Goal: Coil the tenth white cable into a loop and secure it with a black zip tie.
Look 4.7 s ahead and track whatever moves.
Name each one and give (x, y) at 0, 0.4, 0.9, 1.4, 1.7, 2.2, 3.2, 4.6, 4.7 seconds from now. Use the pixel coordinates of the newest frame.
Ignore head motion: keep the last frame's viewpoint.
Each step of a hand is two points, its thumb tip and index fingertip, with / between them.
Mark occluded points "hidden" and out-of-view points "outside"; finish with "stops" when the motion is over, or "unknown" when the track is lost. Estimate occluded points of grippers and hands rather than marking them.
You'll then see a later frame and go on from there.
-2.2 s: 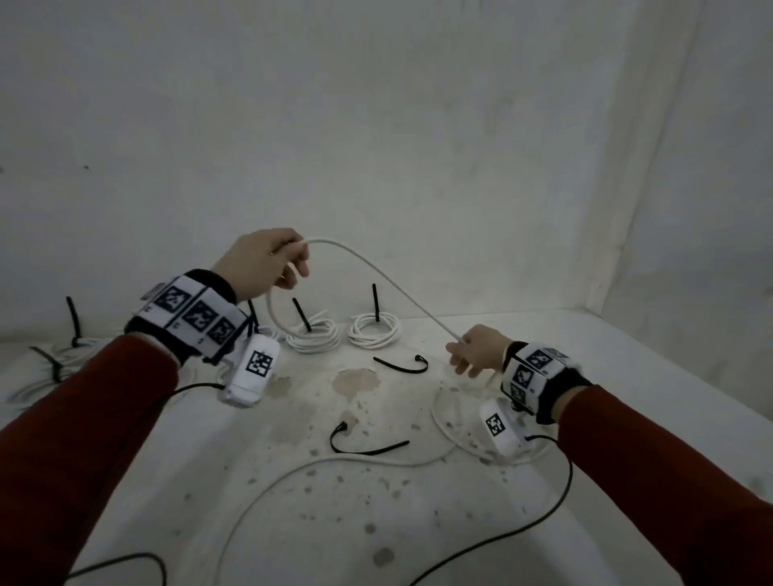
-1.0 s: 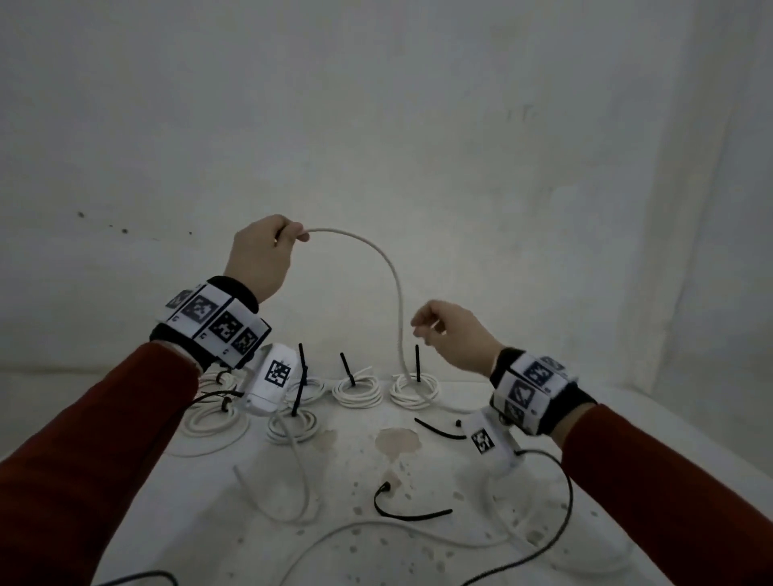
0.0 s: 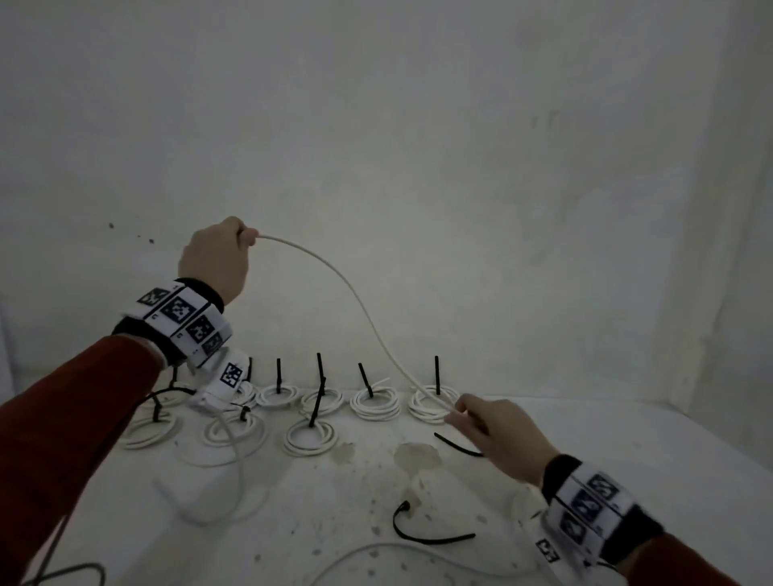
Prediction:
white cable: (332, 268) (376, 295) (435, 362) (399, 366) (384, 344) (446, 238) (397, 344) (476, 252) (484, 255)
left hand: (245, 224)/(243, 238) (264, 274)/(260, 286) (340, 379)/(345, 375) (317, 329)/(331, 328) (315, 300)/(324, 301) (326, 297)/(348, 277) (388, 342)/(387, 304) (361, 317)/(373, 319) (356, 325)/(372, 318)
right hand: (445, 415)/(463, 424) (526, 324)/(528, 344) (536, 244)/(535, 241) (456, 350)/(451, 362) (425, 367)/(447, 385) (518, 248)/(507, 260) (398, 318)/(407, 387) (541, 254)/(538, 269) (552, 259)/(551, 267)

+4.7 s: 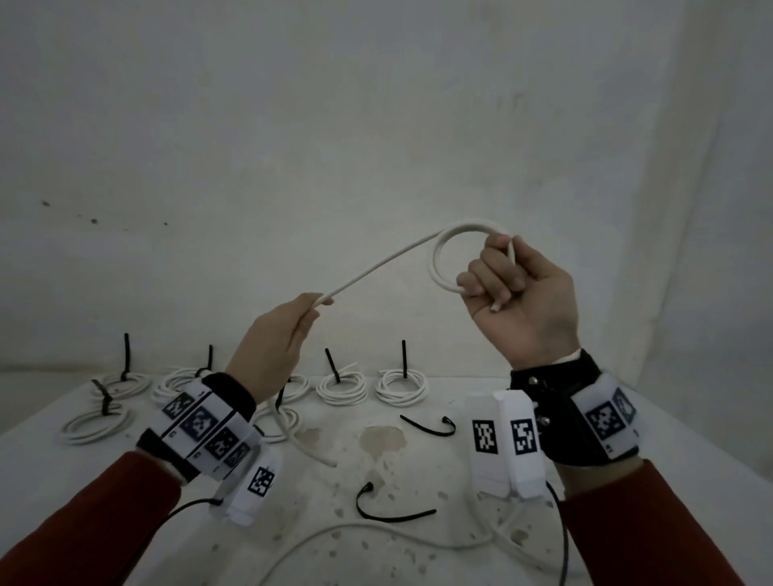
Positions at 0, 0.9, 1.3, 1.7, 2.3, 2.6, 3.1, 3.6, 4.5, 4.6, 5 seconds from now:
white cable: (442, 234) (410, 328) (401, 336) (443, 276) (416, 303) (386, 281) (364, 353) (382, 397) (338, 379) (337, 381) (343, 394)
left hand: (313, 308)/(331, 301) (322, 346)/(329, 342) (276, 320)/(325, 305) (331, 329)/(343, 317) (372, 369)/(364, 369) (373, 353)/(351, 362) (333, 327)/(324, 319) (386, 365)/(382, 341) (307, 343)/(313, 349) (313, 347)/(318, 354) (334, 359)/(331, 369)
right hand: (507, 239)/(504, 246) (407, 347)/(422, 355) (416, 308)/(421, 366) (502, 263)/(475, 290) (433, 258)/(420, 265) (365, 291)/(369, 305) (379, 308)/(354, 358) (406, 306)/(400, 336) (382, 360)/(380, 350) (378, 356)/(376, 345) (371, 362)/(370, 357)

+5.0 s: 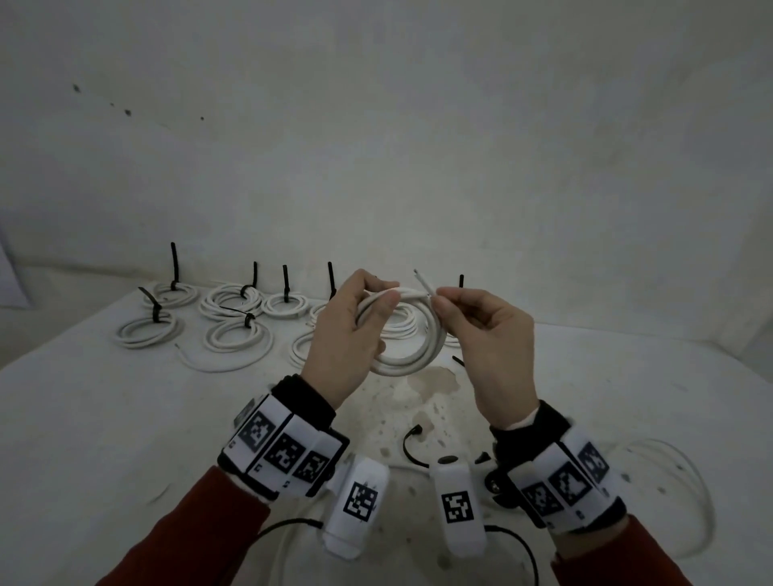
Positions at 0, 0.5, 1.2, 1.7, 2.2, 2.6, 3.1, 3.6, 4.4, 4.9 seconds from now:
white cable: (401, 332) (401, 337) (408, 347) (375, 339) (352, 326) (391, 334) (421, 355) (440, 381) (435, 372) (434, 372)
black zip tie: (409, 457) (409, 457) (409, 457) (411, 458) (413, 353) (390, 285) (429, 286) (461, 306) (447, 315) (445, 312)
left hand: (394, 291)/(388, 302) (393, 297)/(383, 311) (402, 311)/(399, 315) (367, 302)/(368, 310) (342, 289)/(341, 301) (384, 290)/(384, 298) (425, 318)/(422, 330) (443, 340)/(427, 342) (435, 330)/(417, 332) (436, 329)/(420, 331)
right hand: (438, 298)/(437, 291) (417, 317)/(426, 295) (423, 325)/(442, 311) (388, 429)/(418, 427) (433, 322)/(430, 314) (404, 322)/(413, 314) (441, 302)/(467, 297) (455, 295)/(457, 284) (453, 308)/(450, 295) (451, 307)/(450, 295)

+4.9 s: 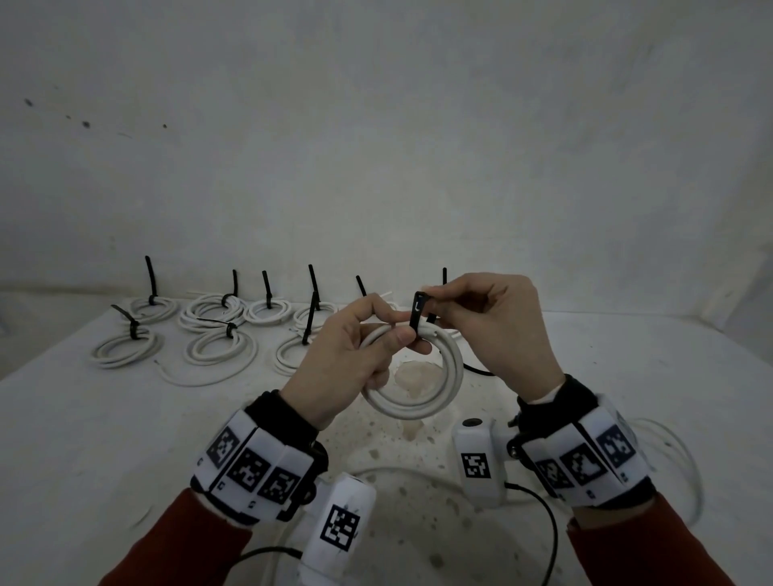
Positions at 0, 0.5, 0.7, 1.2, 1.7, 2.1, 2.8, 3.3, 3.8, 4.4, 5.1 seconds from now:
white cable: (412, 371) (413, 370) (413, 369) (413, 367) (404, 370) (400, 367) (390, 357) (392, 355) (393, 353) (382, 320) (359, 321)
black zip tie: (418, 309) (417, 309) (418, 307) (415, 305) (415, 315) (416, 313) (411, 309) (407, 305) (416, 311) (395, 306) (379, 312)
left hand: (410, 327)/(395, 330) (410, 326)/(395, 330) (408, 325)/(395, 329) (411, 321)/(399, 326) (408, 327)/(394, 332) (404, 323)/(397, 327) (397, 318)/(388, 324) (404, 316)/(397, 323) (406, 321)/(399, 327) (385, 315)/(377, 318) (359, 285)/(352, 294)
right hand: (427, 303)/(425, 291) (428, 302)/(426, 292) (428, 303)/(426, 292) (426, 300)/(426, 292) (415, 291)/(421, 303) (423, 283)/(422, 299) (423, 284)/(455, 236) (415, 285)/(437, 260) (430, 284)/(457, 270) (407, 307)/(395, 322) (383, 328)/(365, 307)

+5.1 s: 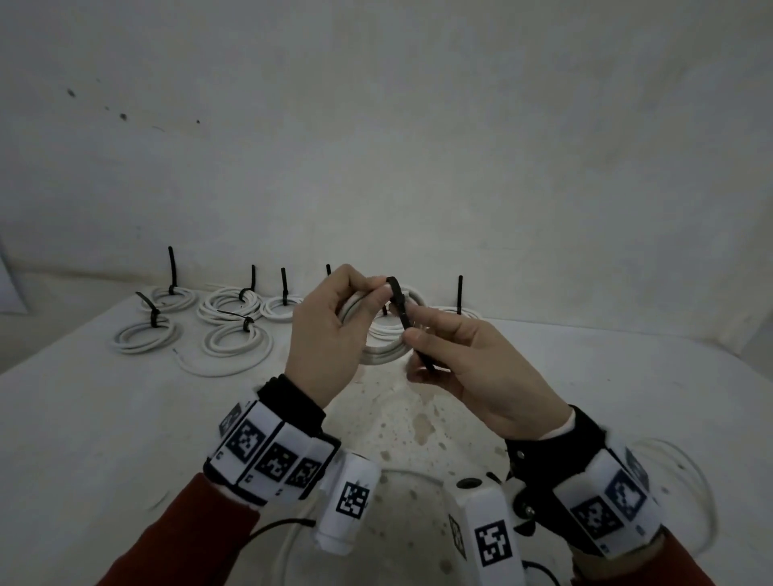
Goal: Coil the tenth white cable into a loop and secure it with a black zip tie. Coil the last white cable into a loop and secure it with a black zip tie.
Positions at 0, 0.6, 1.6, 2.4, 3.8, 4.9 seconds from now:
white cable: (382, 324) (396, 321) (389, 362) (381, 364) (387, 382) (387, 382)
black zip tie: (405, 317) (422, 307) (392, 341) (380, 349) (385, 355) (385, 355)
white cable: (425, 477) (425, 477) (425, 477) (425, 477) (484, 316) (489, 473)
left hand: (385, 289)/(378, 297) (404, 308)/(411, 305) (371, 331)/(373, 335) (372, 358)/(359, 350) (266, 259)/(268, 290) (452, 486)/(449, 457)
right hand: (407, 332)/(389, 311) (426, 308)/(425, 335) (404, 356)/(415, 349) (399, 366)/(405, 367) (572, 338)/(560, 328) (507, 484)/(528, 469)

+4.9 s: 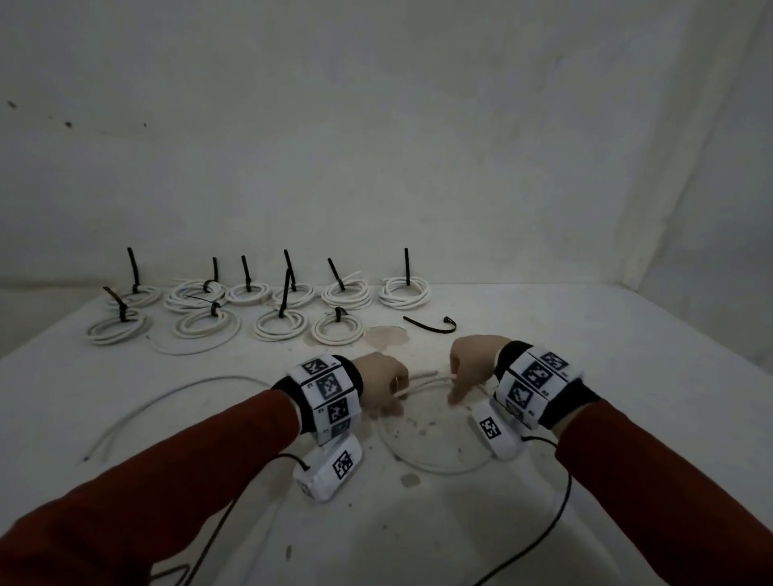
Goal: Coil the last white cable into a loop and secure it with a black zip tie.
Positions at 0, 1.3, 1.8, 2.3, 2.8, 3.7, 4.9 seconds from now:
white cable: (425, 382) (420, 204) (425, 307) (407, 364) (344, 273) (427, 241) (497, 157)
left hand: (404, 406)/(401, 387) (298, 239)/(307, 237) (336, 326)/(364, 325) (325, 349)/(352, 354) (263, 260)/(292, 261) (328, 294)/(354, 283) (338, 263)/(387, 232)
right hand: (446, 398)/(463, 386) (567, 179)/(525, 161) (554, 172)/(541, 157) (397, 255)/(392, 264) (376, 278)/(399, 306) (497, 146)/(488, 139) (600, 137)/(592, 147)

